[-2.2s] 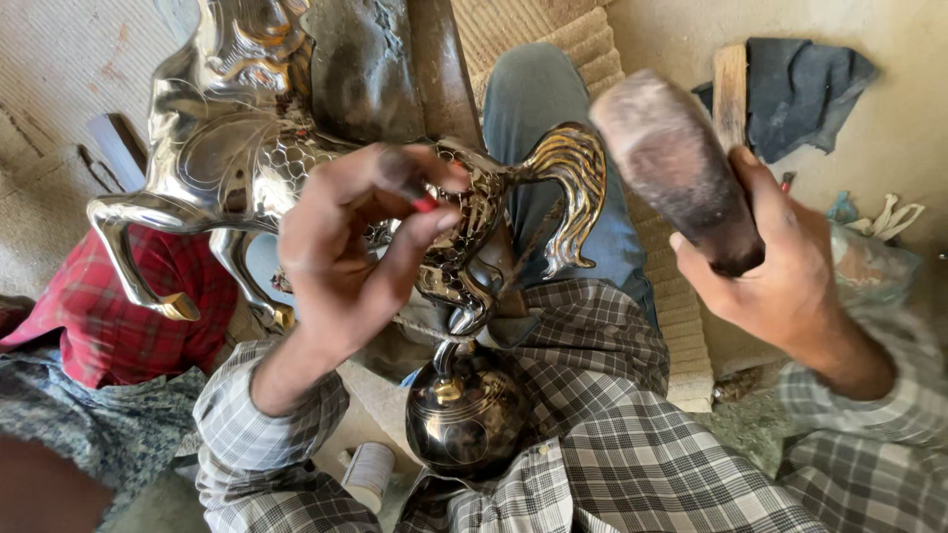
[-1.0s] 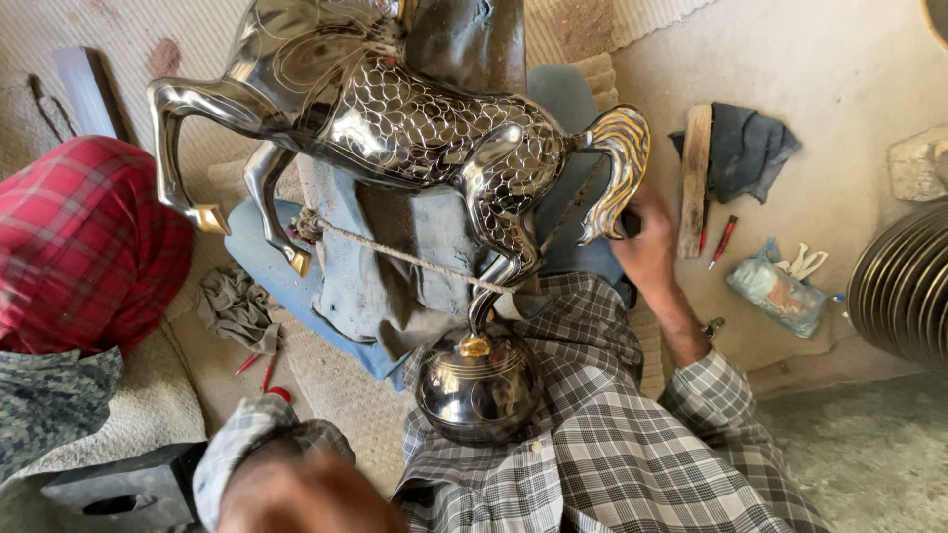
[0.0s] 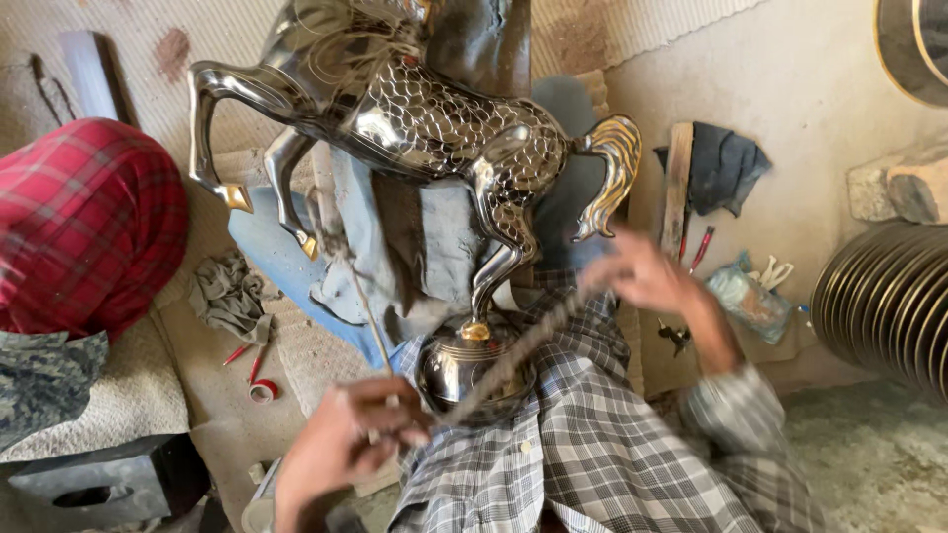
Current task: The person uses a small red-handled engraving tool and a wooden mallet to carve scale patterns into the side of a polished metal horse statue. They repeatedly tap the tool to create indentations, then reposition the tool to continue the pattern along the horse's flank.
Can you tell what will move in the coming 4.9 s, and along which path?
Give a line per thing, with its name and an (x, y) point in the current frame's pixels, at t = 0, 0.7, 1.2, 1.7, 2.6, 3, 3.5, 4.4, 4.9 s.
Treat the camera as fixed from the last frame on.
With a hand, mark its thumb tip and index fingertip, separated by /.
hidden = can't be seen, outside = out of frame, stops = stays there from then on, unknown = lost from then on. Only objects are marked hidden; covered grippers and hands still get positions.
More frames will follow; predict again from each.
polished metal horse statue: (437, 130) (430, 132) (432, 137) (458, 156) (426, 146) (456, 160) (459, 174) stops
red-handled engraving tool: hidden (281, 363) (220, 208) (216, 51) (482, 263) outside (545, 23) (544, 30) (555, 45)
thin knotted rope: (422, 415) (366, 318) stops
left hand: (404, 428)/(430, 429) (302, 337)/(318, 328) (204, 142)/(242, 153) outside/(256, 17) (454, 282)/(449, 238) (441, 283)/(407, 250) (403, 275)/(388, 255) stops
right hand: (604, 283)/(582, 290) (607, 136)/(598, 102) (612, 143)/(602, 124) (581, 309)/(575, 268) (444, 293)/(396, 255) (506, 27)/outside (490, 50)/(492, 42) (486, 67)/(497, 59) (497, 85)/(505, 74)

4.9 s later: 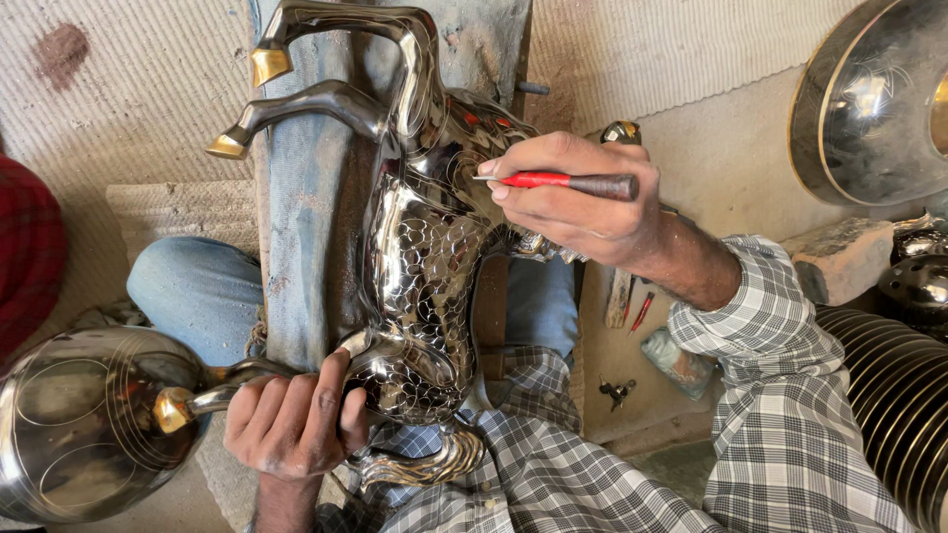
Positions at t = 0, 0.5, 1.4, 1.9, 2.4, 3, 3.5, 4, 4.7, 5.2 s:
polished metal horse statue: (422, 259) (427, 261) (420, 259) (425, 260) (403, 246) (395, 257) (387, 253) (390, 254) (392, 252) (398, 255)
red-handled engraving tool: (560, 182) (566, 195) (571, 221) (511, 172) (446, 138) (494, 157) (483, 157) (489, 165) (519, 171) (527, 181)
left hand: (352, 377)/(336, 347) (354, 379)/(337, 345) (348, 378)/(333, 345) (365, 370)/(341, 342) (373, 375)/(339, 342) (385, 405)/(339, 361) (377, 394)/(331, 354) (370, 387)/(331, 348) (366, 386)/(327, 348) (361, 380)/(323, 348)
right hand: (493, 204)/(504, 198) (501, 211)/(509, 204) (512, 236)/(517, 232) (464, 220)/(463, 205) (416, 205)/(407, 183) (449, 203)/(447, 190) (443, 207)/(445, 194) (451, 212)/(458, 198) (471, 215)/(468, 203) (474, 212)/(475, 205)

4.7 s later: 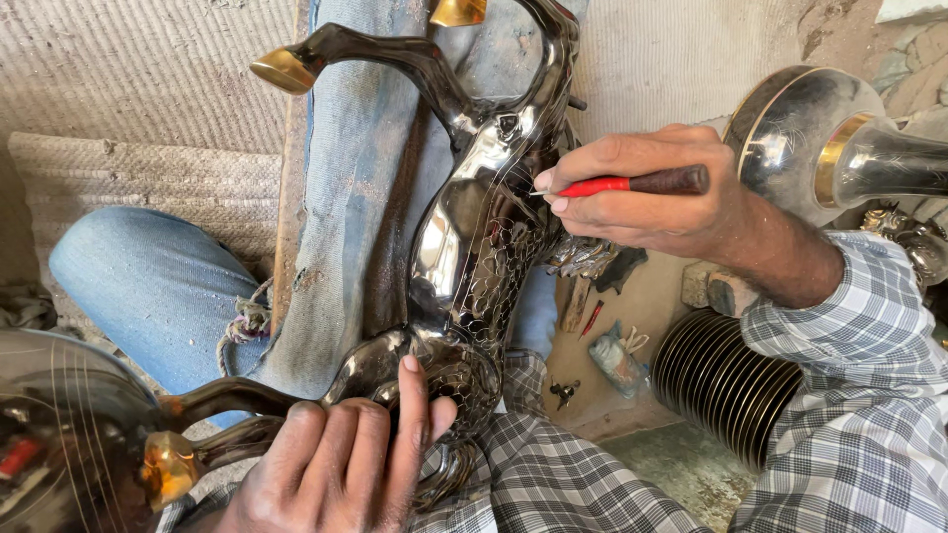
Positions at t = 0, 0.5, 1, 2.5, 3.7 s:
red-handled engraving tool: (622, 184) (625, 194) (616, 203) (534, 332) (544, 353)
left hand: (442, 399)/(397, 357) (429, 391)/(386, 357) (422, 395)/(384, 363) (390, 396)/(376, 347) (386, 396)/(371, 344)
right hand: (557, 222)/(562, 210) (556, 219)/(568, 213) (548, 234)/(568, 225) (489, 374)/(504, 363) (501, 384)/(512, 380)

